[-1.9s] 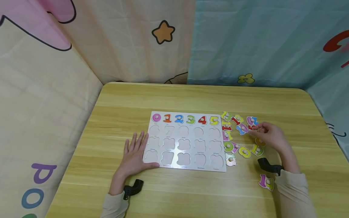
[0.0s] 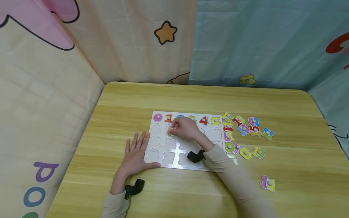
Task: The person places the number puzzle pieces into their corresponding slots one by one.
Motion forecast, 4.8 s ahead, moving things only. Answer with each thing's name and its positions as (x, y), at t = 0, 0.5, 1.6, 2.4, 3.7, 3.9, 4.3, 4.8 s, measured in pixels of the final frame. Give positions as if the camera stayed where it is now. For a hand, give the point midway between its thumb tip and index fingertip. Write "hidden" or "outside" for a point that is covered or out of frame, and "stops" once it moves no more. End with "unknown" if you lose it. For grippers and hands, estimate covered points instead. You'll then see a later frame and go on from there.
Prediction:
orange number 6 puzzle piece: (172, 132) (155, 130) stops
right hand: (170, 131) (153, 131) (152, 131) (155, 133) (235, 142) (236, 147) (237, 148) (241, 144)

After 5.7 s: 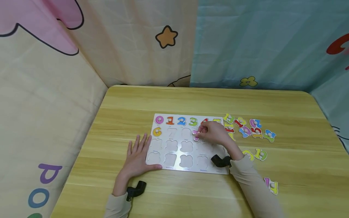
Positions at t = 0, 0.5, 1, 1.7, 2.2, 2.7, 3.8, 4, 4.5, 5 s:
pink number 7 puzzle piece: (196, 135) (176, 133) (172, 132) stops
yellow number 8 puzzle piece: (248, 154) (248, 154) (248, 154) (248, 154) (248, 154) (248, 154) (247, 155) (247, 155) (243, 149) (208, 142)
right hand: (197, 136) (176, 134) (172, 132) (171, 133) (176, 133) (215, 135) (248, 157) (247, 157) (242, 152) (207, 144)

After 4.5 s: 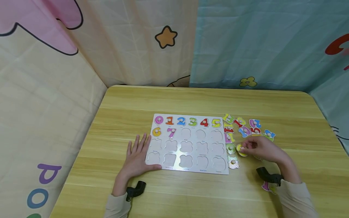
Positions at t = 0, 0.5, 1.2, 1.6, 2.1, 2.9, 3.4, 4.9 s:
yellow number 8 puzzle piece: (242, 150) (208, 142) (185, 133) stops
green number 9 puzzle piece: (231, 149) (231, 149) (231, 149) (231, 149) (231, 149) (231, 149) (231, 149) (211, 136)
right hand: (242, 152) (207, 144) (184, 134) (184, 134) (185, 134) (226, 142) (232, 148) (211, 138)

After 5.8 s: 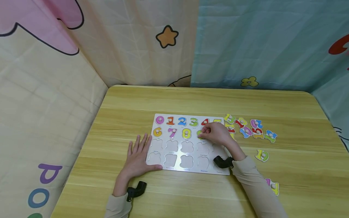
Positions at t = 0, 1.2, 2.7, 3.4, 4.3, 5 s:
blue and pink number 10 puzzle piece: (246, 132) (246, 132) (245, 133) (224, 135) (217, 136) (217, 136)
right hand: (201, 136) (206, 134) (247, 133) (227, 135) (219, 137) (218, 137)

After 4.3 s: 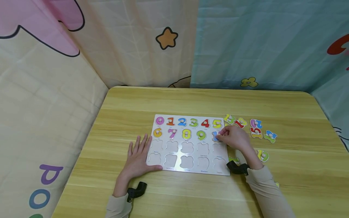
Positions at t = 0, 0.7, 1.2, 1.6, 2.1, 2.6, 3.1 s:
yellow and red number 11 puzzle piece: (229, 128) (229, 128) (229, 128) (229, 128) (229, 129) (229, 130) (195, 133)
right hand: (219, 138) (218, 138) (233, 128) (239, 128) (230, 130) (230, 130) (198, 134)

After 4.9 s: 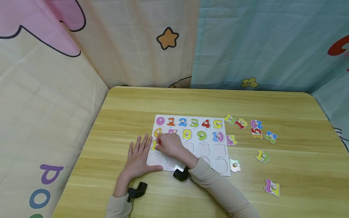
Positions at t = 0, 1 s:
right hand: (155, 147) (181, 141)

